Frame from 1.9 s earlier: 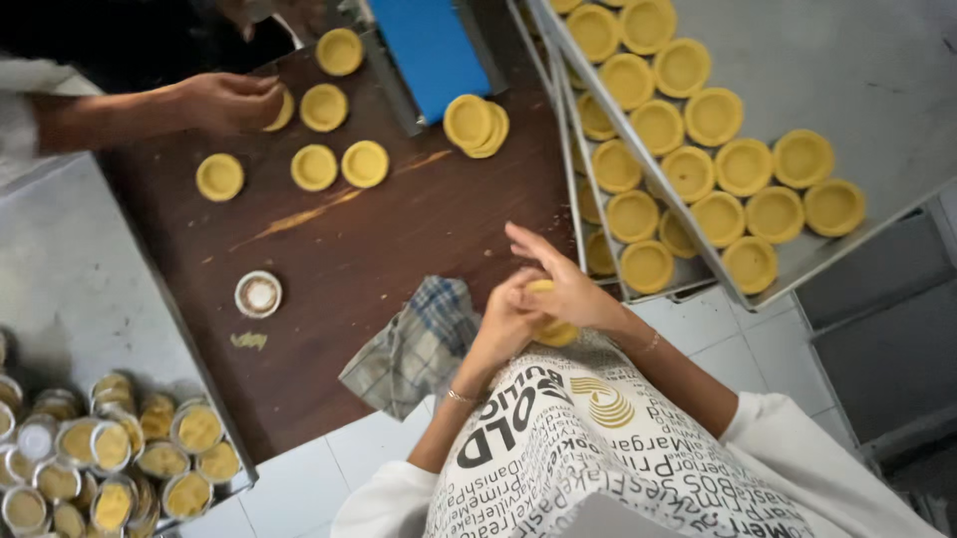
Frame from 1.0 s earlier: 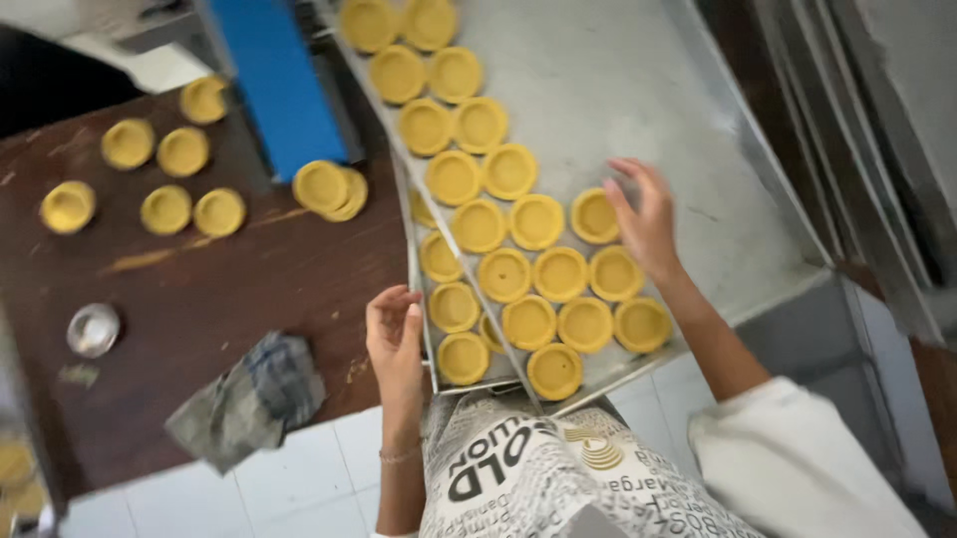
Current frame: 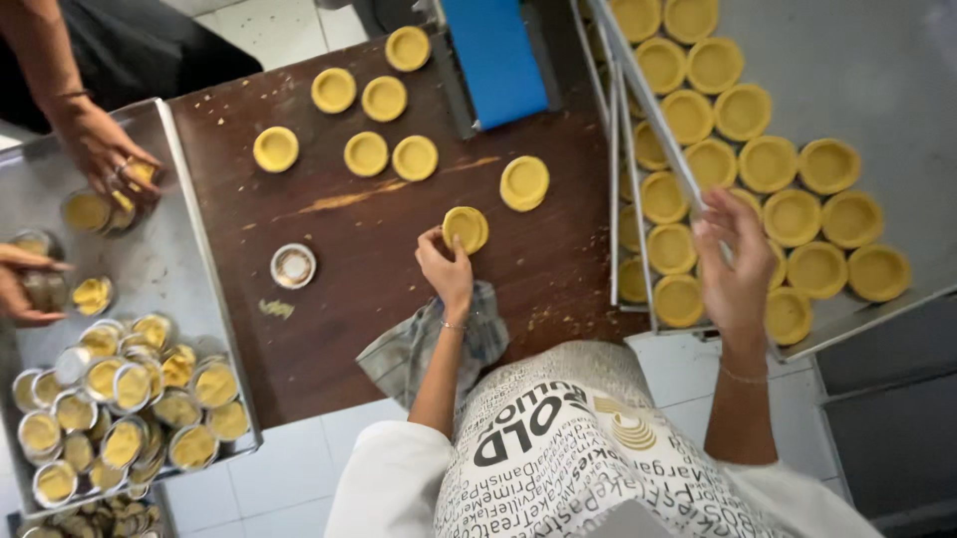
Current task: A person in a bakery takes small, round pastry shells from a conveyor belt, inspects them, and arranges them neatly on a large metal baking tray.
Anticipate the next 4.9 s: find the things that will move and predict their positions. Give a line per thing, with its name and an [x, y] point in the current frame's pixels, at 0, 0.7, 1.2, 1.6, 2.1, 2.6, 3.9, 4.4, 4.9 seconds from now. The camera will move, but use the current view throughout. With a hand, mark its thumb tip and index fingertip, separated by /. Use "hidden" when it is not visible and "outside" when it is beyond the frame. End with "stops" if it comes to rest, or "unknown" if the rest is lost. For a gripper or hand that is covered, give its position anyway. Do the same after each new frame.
round yellow pastry shell: [465, 229] [664, 315] [865, 299] [919, 282] [910, 213] stops
round yellow pastry shell: hidden [451, 224] [451, 224] [451, 224] [446, 227] [475, 238] [920, 146] [889, 164] [878, 166]
round yellow pastry shell: [523, 181] [523, 181] [523, 181] [523, 181] [523, 181] [523, 181] [523, 181] [523, 181] [502, 225]
left hand: [454, 244]/[440, 241] [667, 329]/[661, 296] [826, 297]/[825, 281] [817, 280]/[802, 234] [467, 235]/[446, 226] [477, 237]/[457, 226] [742, 225]/[734, 201] [501, 213]/[478, 212] [498, 244]/[486, 215]
right hand: [698, 235]/[716, 199] [628, 271]/[671, 179] [788, 311]/[782, 231] [886, 273]/[831, 258] [904, 214]/[920, 205] [615, 263]/[628, 250] [918, 122]/[906, 121] [834, 211]/[858, 180] [598, 296]/[604, 261]

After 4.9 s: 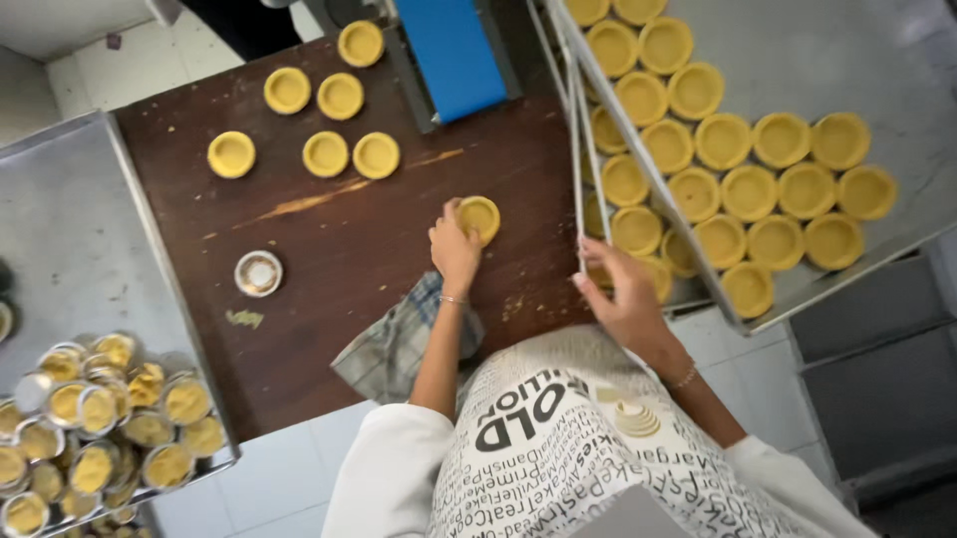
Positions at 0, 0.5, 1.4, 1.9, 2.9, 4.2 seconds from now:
round yellow pastry shell: [476, 220] [477, 241] [397, 263] [480, 342] [511, 290] [595, 274]
left hand: [473, 239]/[459, 210] [483, 234]/[476, 225] [401, 287]/[396, 286] [500, 343]/[499, 317] [500, 294]/[493, 260] [603, 290]/[597, 244]
right hand: [573, 286]/[577, 250] [552, 296]/[548, 271] [488, 332]/[481, 312] [434, 299]/[450, 231] [528, 299]/[531, 260] [636, 245]/[606, 203]

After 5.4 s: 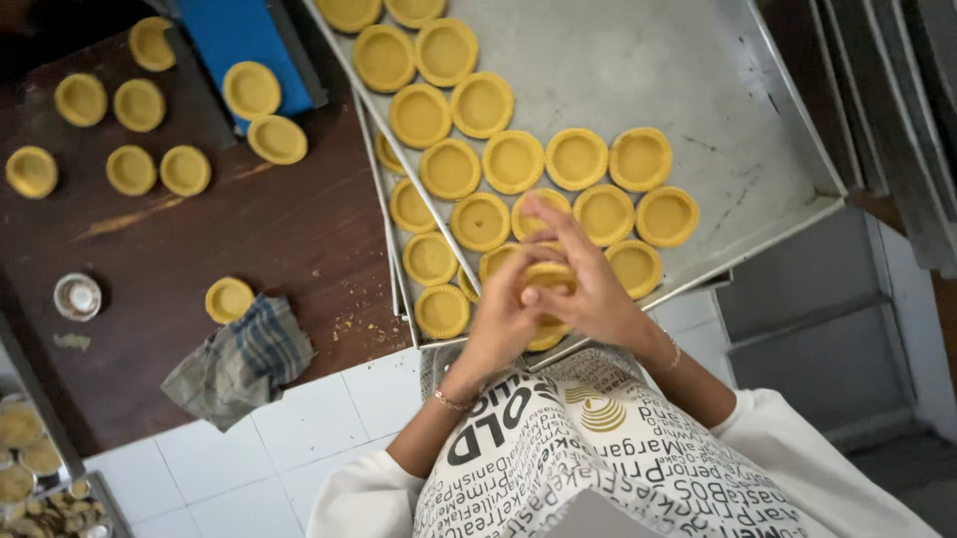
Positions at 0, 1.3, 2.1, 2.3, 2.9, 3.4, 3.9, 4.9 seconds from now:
round yellow pastry shell: [547, 287] [491, 282] [482, 261] [581, 92] [533, 113] stops
round yellow pastry shell: [277, 139] [277, 139] [277, 139] [277, 139] [277, 139] [295, 247] [340, 352] [510, 41]
round yellow pastry shell: hidden hidden hidden outside outside outside outside [268, 165]
left hand: [575, 299]/[571, 270] [504, 273]/[491, 256] [470, 271]/[458, 238] [417, 257]/[401, 220] [309, 165]/[283, 171] [335, 248]/[334, 227] [409, 353]/[407, 303] [295, 161]/[268, 194]
right hand: [517, 306]/[531, 207] [518, 265]/[514, 271] [493, 254]/[503, 256] [603, 81]/[610, 88] [493, 202]/[510, 165] [257, 351]/[238, 310] [334, 304]/[343, 253] [489, 117]/[494, 70]

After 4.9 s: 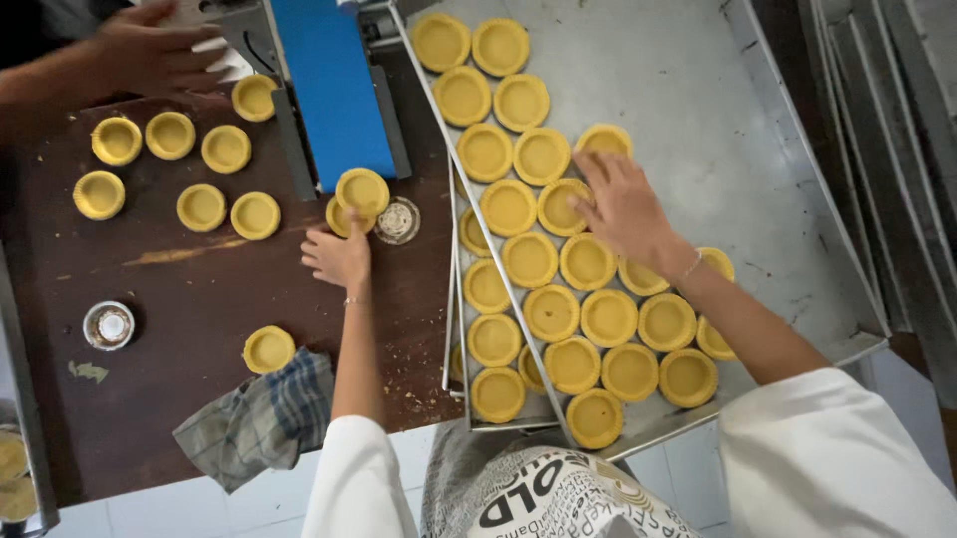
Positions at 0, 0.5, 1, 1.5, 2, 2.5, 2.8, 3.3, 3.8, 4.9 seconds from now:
round yellow pastry shell: [345, 218] [339, 323] [237, 452] [413, 412] [587, 93] [571, 103] stops
round yellow pastry shell: [362, 191] [362, 191] [362, 191] [362, 191] [362, 191] [365, 290] [350, 464] [348, 495] [439, 354] [544, 55]
round yellow pastry shell: hidden hidden hidden hidden [346, 191] [346, 191] [346, 191] [346, 191] [346, 191] [299, 349]
left hand: [358, 212]/[322, 239] [359, 317]/[352, 299] [339, 415]/[333, 368] [445, 409]/[448, 374] [353, 257]/[316, 259] [371, 303]/[368, 277] [396, 463]/[386, 401] [377, 498]/[375, 457] [405, 332]/[394, 302] [338, 370]/[338, 331]
right hand: [567, 208]/[575, 166] [466, 335]/[467, 302] [245, 417]/[281, 325] [379, 388]/[398, 324] [595, 42]/[598, 52] [479, 252]/[477, 237] [302, 467]/[290, 414] outside/[346, 424] [435, 330]/[427, 314] [203, 439]/[208, 374]

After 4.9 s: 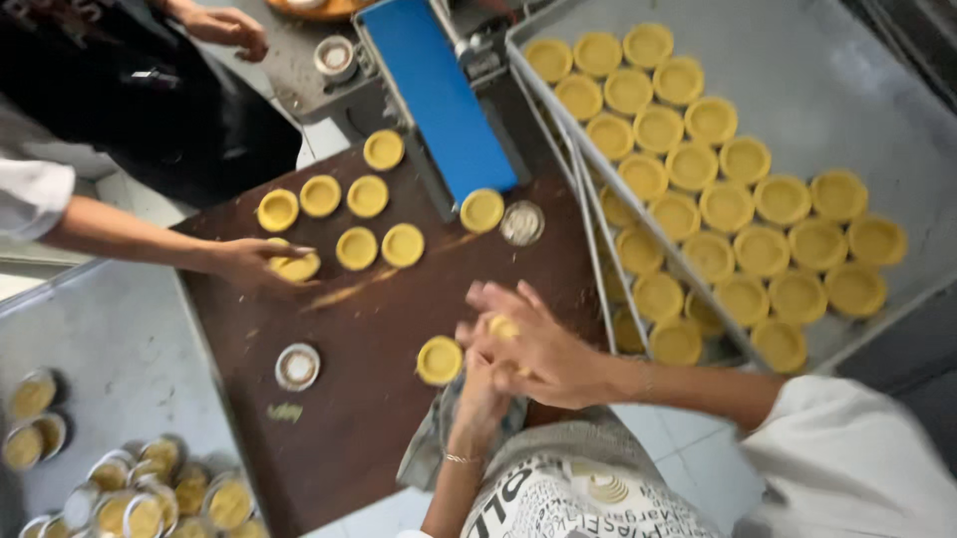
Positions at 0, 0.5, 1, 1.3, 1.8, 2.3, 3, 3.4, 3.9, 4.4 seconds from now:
yellow pastry shell with ragged edge: [438, 360] [438, 360] [438, 360] [438, 360] [438, 360] [438, 360] [438, 360] [435, 355] [176, 398] hidden
round yellow pastry shell: [504, 335] [527, 476] [571, 408] [644, 201] [611, 16] hidden hidden hidden hidden hidden
round yellow pastry shell: [481, 211] [481, 211] [481, 211] [481, 211] [482, 221] [492, 339] [550, 480] [625, 409] [643, 350] [833, 276]
left hand: [524, 359]/[513, 324] [542, 477]/[540, 439] [566, 412]/[571, 359] [515, 265]/[504, 254] [486, 240]/[467, 251] [508, 354]/[491, 324] [561, 476]/[554, 444] [438, 353]/[400, 366] [190, 412]/[200, 408] [377, 359]/[367, 356]
right hand: [492, 398]/[466, 351] [526, 444]/[495, 387] [543, 347]/[510, 334] [663, 225]/[630, 168] outside [490, 425]/[463, 368] [512, 486]/[497, 410] [636, 383]/[593, 359] [657, 316]/[620, 305] [881, 247]/[853, 242]

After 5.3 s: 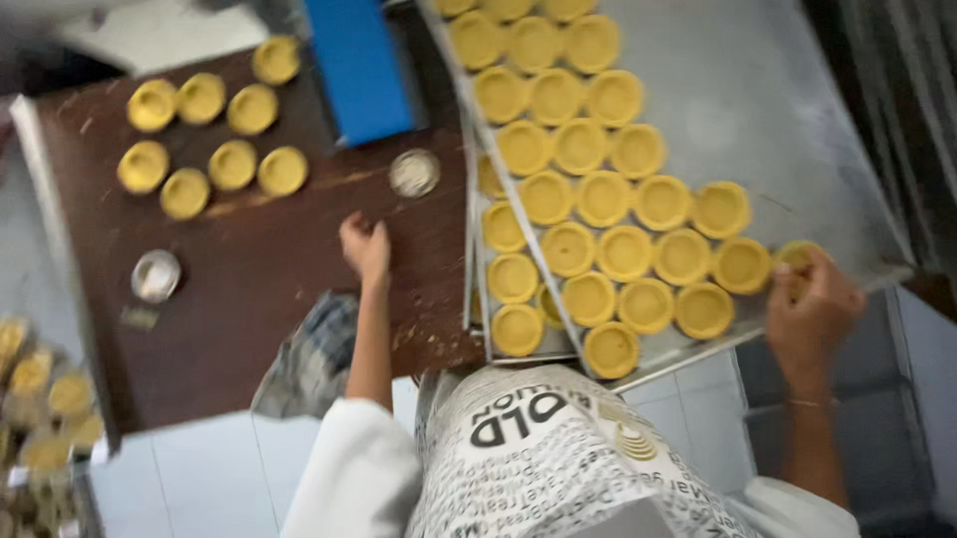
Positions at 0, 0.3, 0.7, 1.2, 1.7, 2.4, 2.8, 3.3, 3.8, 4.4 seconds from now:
round yellow pastry shell: [414, 172] [415, 175] [420, 202] [413, 219] [363, 372] [346, 392] [506, 356] [843, 229] [793, 206] [786, 206]
blue and grey plaid cloth: [309, 359] [309, 359] [309, 359] [309, 359] [309, 359] [309, 359] [336, 355] [357, 290] [351, 283] [357, 282]
left hand: [379, 226]/[359, 216] [424, 173]/[379, 181] [413, 222]/[422, 193] [429, 227]/[412, 210] [413, 374]/[400, 325] [317, 348]/[325, 327] [340, 349]/[344, 344] [337, 278]/[341, 278] [329, 277]/[329, 264] [334, 280]/[336, 260]
right hand: [788, 279]/[800, 268] [709, 262]/[714, 244] [620, 300]/[628, 275] [538, 311]/[536, 297] [335, 340]/[356, 254] [343, 363]/[335, 335] [537, 330]/[506, 310] [903, 196]/[864, 191] [819, 160]/[797, 176] [800, 191]/[789, 182]

